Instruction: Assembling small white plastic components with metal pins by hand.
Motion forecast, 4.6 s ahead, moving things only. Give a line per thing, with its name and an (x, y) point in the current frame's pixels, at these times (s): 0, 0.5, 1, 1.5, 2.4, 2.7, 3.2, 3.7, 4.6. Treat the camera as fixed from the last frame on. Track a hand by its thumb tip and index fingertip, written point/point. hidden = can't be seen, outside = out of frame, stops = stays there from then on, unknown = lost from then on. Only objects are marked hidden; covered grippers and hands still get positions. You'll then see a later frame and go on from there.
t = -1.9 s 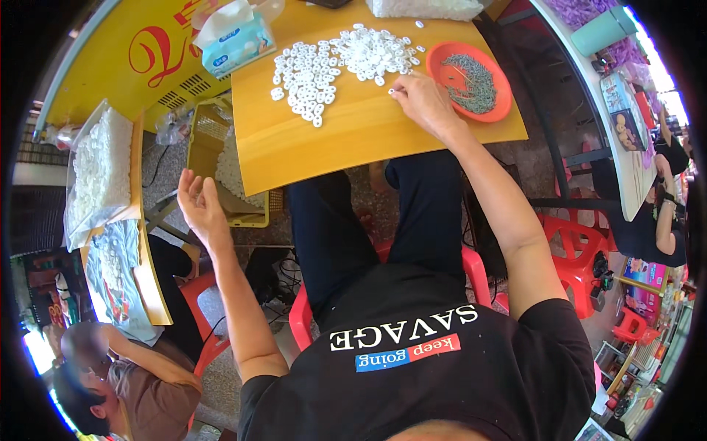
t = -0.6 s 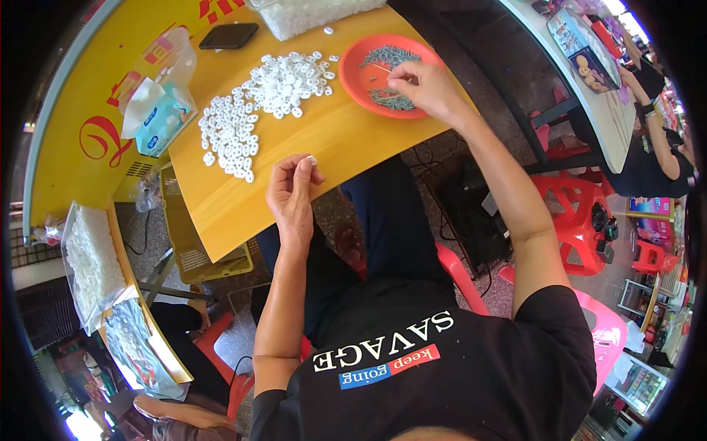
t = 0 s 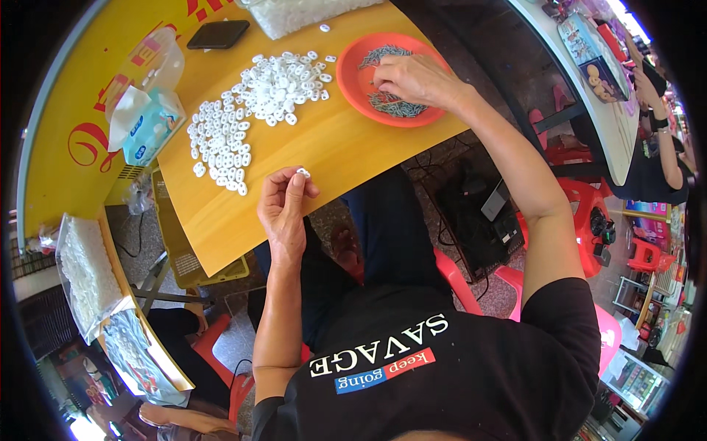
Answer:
white oval plastic piece: (306, 174) (304, 174) (303, 173) (305, 171) (310, 210) (303, 223) (298, 223) (299, 220) (314, 239)
small metal pin: hidden hidden hidden hidden (320, 211) (314, 226) (305, 226) (308, 218) (319, 241)
right hand: (385, 85)/(385, 83) (389, 91)/(395, 87) (390, 72)/(396, 69) (396, 66)/(378, 55) (325, 201)/(319, 199) (315, 220)/(311, 209) (312, 226)/(310, 218) (317, 218)/(308, 207) (324, 239)/(333, 229)

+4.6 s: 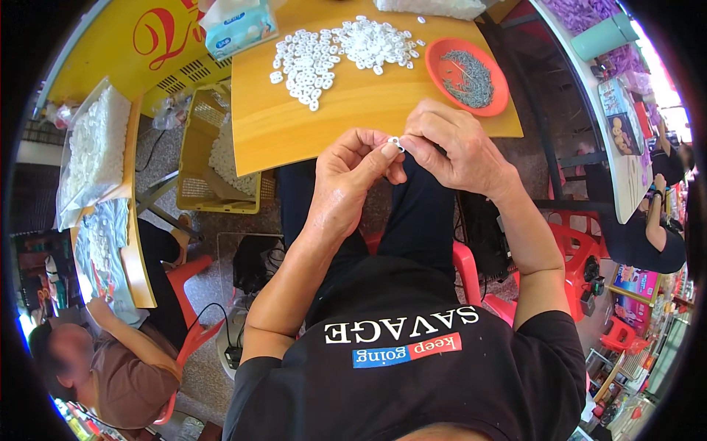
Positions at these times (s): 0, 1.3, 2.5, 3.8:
white oval plastic piece: (395, 143) (375, 139) (341, 131) (369, 119)
small metal pin: (401, 146) (380, 140) (348, 129) hidden
white oval plastic piece: hidden hidden (372, 71) (375, 111)
left hand: (391, 145)/(393, 146) (374, 143)/(374, 142) (341, 133)/(341, 132) (370, 121)/(370, 120)
right hand: (407, 143)/(417, 139) (385, 137)/(388, 141) (374, 72)/(382, 69) (385, 116)/(380, 108)

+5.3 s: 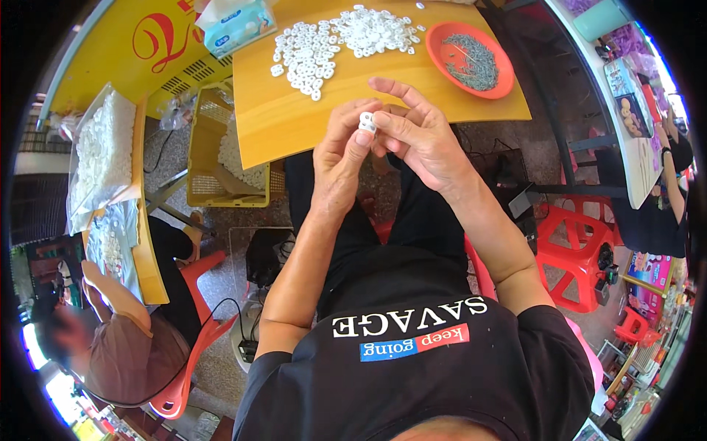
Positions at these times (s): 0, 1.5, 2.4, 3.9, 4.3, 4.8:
white oval plastic piece: hidden hidden (394, 62) (393, 95) stops
left hand: (367, 129)/(374, 107) (284, 131)/(270, 113) (364, 113)/(363, 98) (389, 95)/(387, 95) stops
right hand: (385, 117)/(373, 87) (414, 53)/(416, 50) (400, 59)/(402, 56) (474, 67)/(475, 67) (464, 69)/(468, 69) (477, 42)/(472, 44)

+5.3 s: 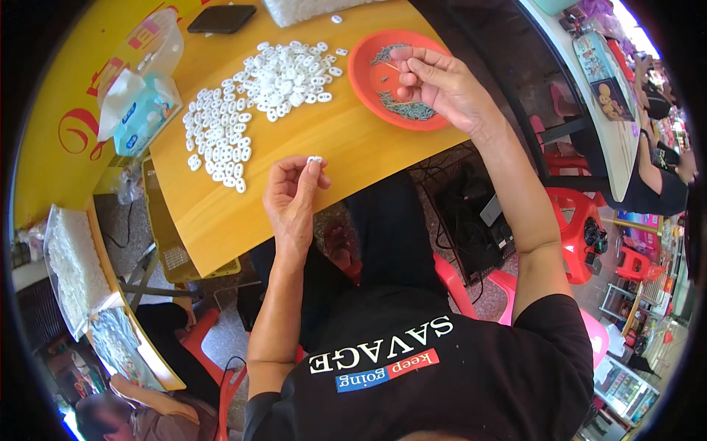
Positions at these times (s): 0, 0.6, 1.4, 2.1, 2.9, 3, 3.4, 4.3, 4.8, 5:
white oval plastic piece: (315, 160) (318, 179) (308, 216) (307, 215) (309, 224) (308, 218) (308, 213) (313, 206) (314, 217) (317, 222)
small metal pin: hidden (329, 171) (315, 209) (317, 215) (315, 212) (315, 212) (314, 211) (318, 220) (319, 225) (322, 230)
left hand: (313, 163)/(311, 160) (319, 187)/(317, 179) (311, 225)/(308, 217) (310, 225)/(309, 219) (312, 231)/(312, 228) (311, 223)/(311, 222) (306, 218)/(314, 215) (310, 209)/(314, 210) (310, 222)/(317, 221) (311, 226)/(317, 226)
right hand: (414, 63)/(392, 57) (335, 162)/(330, 164) (315, 202)/(317, 204) (310, 207)/(320, 206) (308, 217)/(323, 215) (307, 210)/(322, 207) (320, 205)/(321, 207) (317, 204)/(329, 199) (320, 218)/(328, 208) (320, 224)/(328, 217)

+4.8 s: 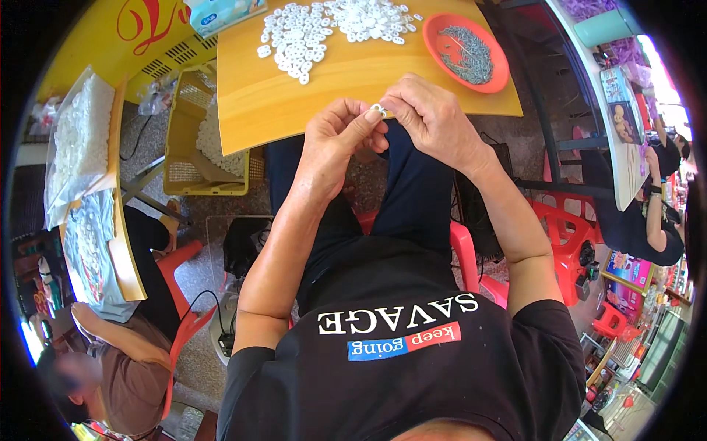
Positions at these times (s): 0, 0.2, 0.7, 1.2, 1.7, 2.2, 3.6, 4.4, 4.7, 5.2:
white oval plastic piece: (378, 109) (380, 112) (383, 109) (388, 108) (381, 110) (356, 95) (364, 91) (362, 94) (360, 97) (359, 111)
small metal pin: (383, 112) (386, 116) (388, 113) (392, 111) (376, 102) (362, 93) (372, 91) hidden hidden hidden
white oval plastic piece: hidden hidden hidden hidden hidden hidden (379, 78) (368, 87) (365, 91) (361, 100)
left hand: (374, 109)/(377, 116) (376, 112)/(377, 118) (380, 110)/(382, 117) (383, 108)/(385, 114) (379, 110)/(380, 114) (354, 97)/(356, 101) (363, 92)/(363, 97) (363, 95)/(364, 102) (361, 97)/(363, 104) (356, 111)/(360, 89)
right hand: (388, 104)/(395, 101) (386, 109)/(395, 106) (390, 103)/(397, 103) (393, 102)/(399, 103) (389, 104)/(397, 103) (393, 53)/(393, 54) (396, 77)/(384, 69) (381, 91)/(377, 82) (376, 97)/(373, 89) (381, 97)/(369, 71)

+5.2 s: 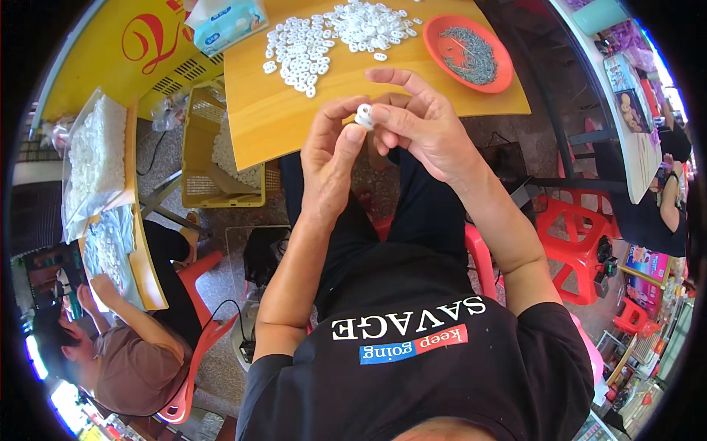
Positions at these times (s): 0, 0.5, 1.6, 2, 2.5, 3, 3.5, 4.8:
white oval plastic piece: (363, 122) (353, 137) hidden hidden hidden hidden hidden hidden
white oval plastic piece: (365, 111) (353, 133) hidden hidden hidden hidden hidden hidden
white oval plastic piece: hidden hidden hidden hidden hidden hidden (361, 70) (374, 89)
left hand: (360, 123)/(363, 100) (357, 144)/(376, 129) (211, 144)/(195, 137) (274, 126)/(262, 108) (333, 120)/(328, 103) (336, 117)/(335, 103) (357, 79)/(360, 74) (372, 92)/(369, 90)
right hand: (383, 108)/(370, 82) (370, 135)/(358, 83) (373, 53)/(384, 53) (378, 46)/(377, 44) (375, 49)/(378, 45) (367, 49)/(368, 46) (373, 65)/(367, 72) (475, 52)/(474, 49)

